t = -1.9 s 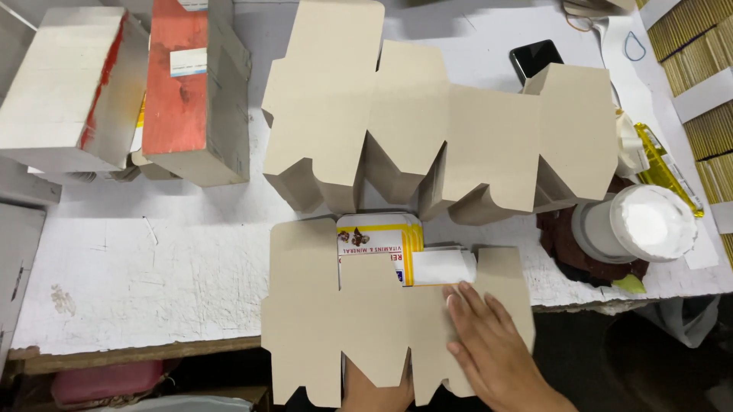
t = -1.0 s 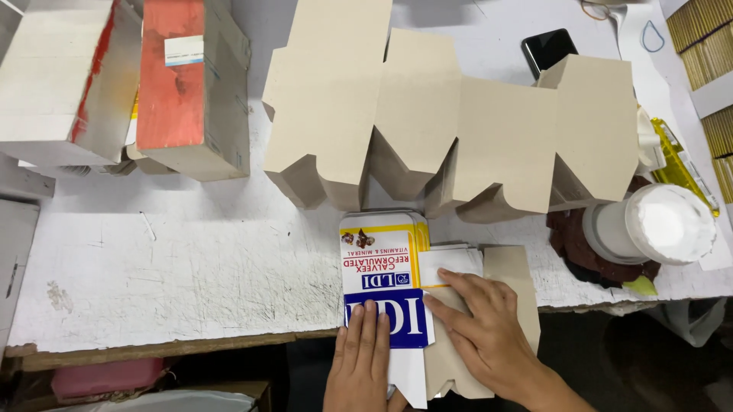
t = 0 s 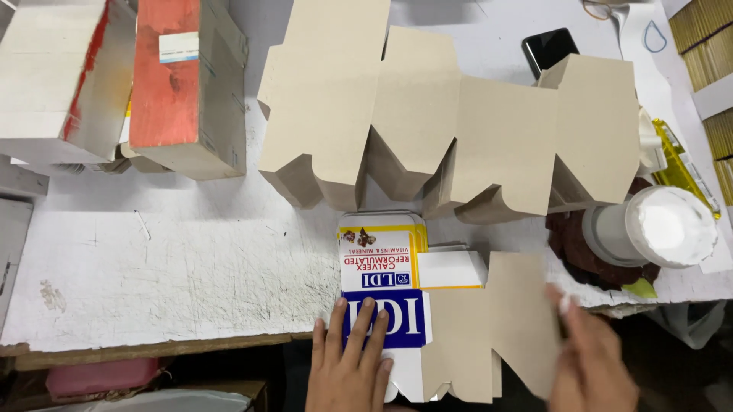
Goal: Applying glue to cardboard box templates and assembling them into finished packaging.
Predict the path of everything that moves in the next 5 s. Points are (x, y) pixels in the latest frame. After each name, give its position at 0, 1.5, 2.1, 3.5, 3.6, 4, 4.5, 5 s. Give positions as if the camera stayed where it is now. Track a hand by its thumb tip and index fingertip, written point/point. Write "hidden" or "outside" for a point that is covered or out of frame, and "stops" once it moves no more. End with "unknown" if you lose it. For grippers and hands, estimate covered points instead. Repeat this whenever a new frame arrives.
LDI cardboard box template: (415, 317) (412, 311) (413, 309) (398, 255) (398, 255) hidden hidden hidden
LDI cardboard box template: (441, 106) (441, 106) (444, 106) (415, 316) stops
left hand: (389, 361)/(380, 313) (438, 348)/(434, 298) (439, 346)/(436, 297) unknown
right hand: (570, 344)/(569, 299) (467, 230)/(535, 128) (481, 176)/(480, 88) (458, 353)/(475, 300) (460, 354)/(481, 298) (633, 292)/(712, 253) (628, 248)/(671, 222) (683, 295)/(671, 274)

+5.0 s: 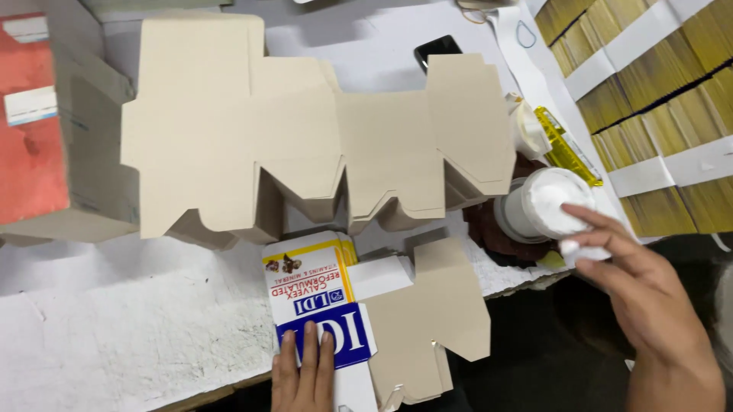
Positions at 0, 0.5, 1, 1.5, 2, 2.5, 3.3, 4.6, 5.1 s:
LDI cardboard box template: (364, 326) (353, 331) (351, 332) (354, 333) (349, 334) (349, 330) stops
left hand: (331, 367)/(324, 335) (366, 398)/(325, 335) (365, 396)/(323, 335) (373, 402)/(321, 335) (343, 376)/(328, 332) (343, 375)/(323, 331) (371, 351)/(358, 303) (369, 399)/(352, 356) outside/(161, 392)
right hand: (573, 264)/(563, 247) (380, 327)/(367, 309) (394, 348)/(369, 331) (484, 328)/(467, 288) (417, 385)/(433, 311) (383, 324)/(389, 275) (383, 322)/(390, 270) (386, 317)/(391, 270) (385, 316)/(391, 271)

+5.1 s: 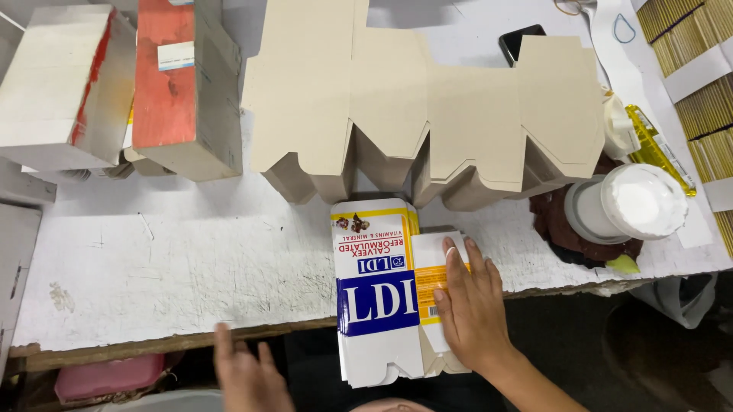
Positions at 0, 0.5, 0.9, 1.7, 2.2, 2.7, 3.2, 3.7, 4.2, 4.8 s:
LDI cardboard box template: (409, 298) (405, 294) (407, 299) (432, 250) (432, 250) (432, 250) (432, 250) hidden hidden hidden
LDI cardboard box template: (420, 101) (420, 101) (416, 100) (400, 317) (404, 303) (406, 305) (411, 302) stops
left hand: (229, 340)/(226, 326) (436, 336)/(427, 287) (437, 338)/(426, 289) (414, 357)/(402, 319) (395, 364)/(373, 302) (399, 368)/(376, 302) (421, 381)/(376, 302) (398, 357)/(379, 304) (422, 345)/(405, 291) (439, 341)/(429, 288)
right hand: (437, 293)/(451, 249) (455, 284)/(474, 235) (429, 195)/(446, 72) (435, 339)/(448, 287) (444, 321)/(437, 273) (439, 311)/(417, 286) (550, 316)/(562, 264) (438, 318)/(464, 261) (437, 307)/(464, 255) (431, 189)/(463, 53)

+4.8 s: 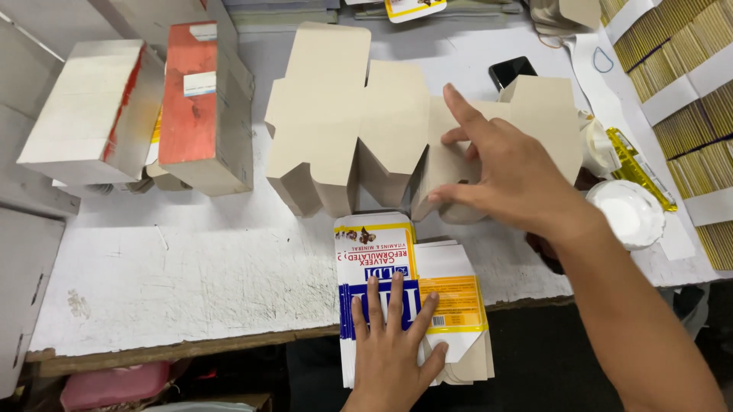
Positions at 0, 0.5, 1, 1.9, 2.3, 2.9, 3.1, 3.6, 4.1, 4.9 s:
LDI cardboard box template: (412, 306) (442, 257) (442, 257) (442, 257) (442, 257) (442, 257) (442, 257) (442, 257) hidden hidden
LDI cardboard box template: (419, 124) (407, 319) (411, 314) (418, 311) (420, 311) (416, 311) (415, 311) (418, 308) (412, 309) (408, 306)
left hand: (442, 344)/(432, 294) (440, 398)/(426, 348) unknown
right hand: (433, 198)/(459, 82) (457, 384)/(446, 346) (451, 326)/(467, 274) (579, 242)/(613, 217) (606, 256)/(629, 230) (439, 314)/(430, 294) (437, 312)/(428, 295) (472, 354)/(456, 328) (442, 354)/(450, 289) (443, 301)/(457, 256)

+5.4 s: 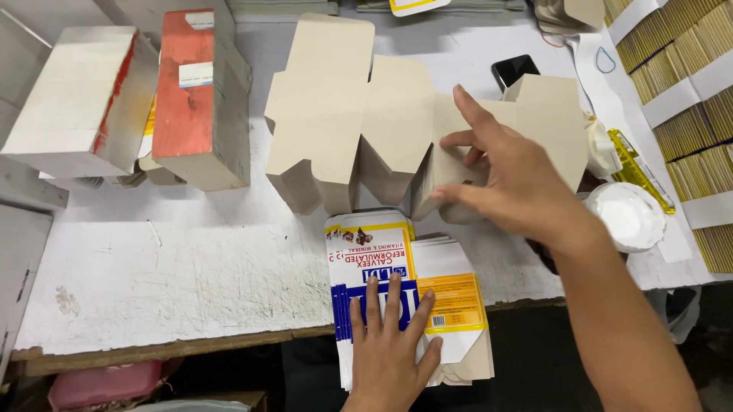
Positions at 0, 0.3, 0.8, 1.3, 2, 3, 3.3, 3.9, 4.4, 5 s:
LDI cardboard box template: (410, 304) (410, 305) (438, 256) (438, 256) (438, 256) (438, 256) (438, 256) hidden hidden hidden
LDI cardboard box template: (421, 120) (430, 163) (402, 318) (407, 314) (413, 314) stops
left hand: (437, 340)/(427, 295) (436, 341)/(426, 295) (421, 347)/(412, 316) (399, 382)/(377, 316) (403, 379)/(378, 315) (400, 380)/(379, 314) (406, 382)/(377, 315) (398, 363)/(380, 314) (428, 346)/(413, 302) (437, 344)/(427, 296)
right hand: (437, 195)/(459, 87) (472, 263)/(479, 240) (449, 334)/(444, 289) (456, 324)/(448, 276) (481, 359)/(455, 334) (457, 334)/(426, 312) (532, 319)/(529, 286) (441, 316)/(455, 265) (438, 310)/(454, 265) (447, 186)/(451, 99)

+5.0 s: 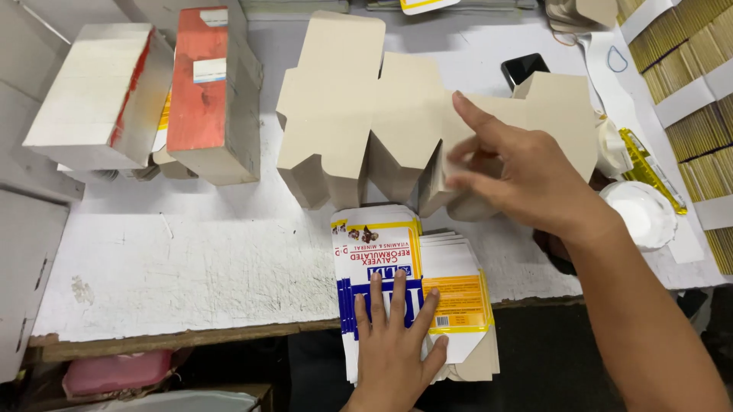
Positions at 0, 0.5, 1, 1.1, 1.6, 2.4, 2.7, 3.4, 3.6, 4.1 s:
LDI cardboard box template: (417, 306) (446, 258) (446, 258) (446, 258) (446, 258) (446, 258) (446, 258) (446, 258) (446, 258) hidden
LDI cardboard box template: (433, 117) (406, 320) (406, 310) (416, 315) (420, 308) stops
left hand: (441, 340)/(432, 292) (450, 411)/(433, 367) unknown
right hand: (452, 182)/(457, 94) (459, 359)/(458, 311) (441, 335)/(465, 284) (445, 333)/(472, 281) (599, 244)/(641, 211) (636, 265)/(633, 249) (470, 321)/(454, 296) (456, 340)/(431, 316) (508, 336)/(491, 308) (455, 314)/(452, 266)

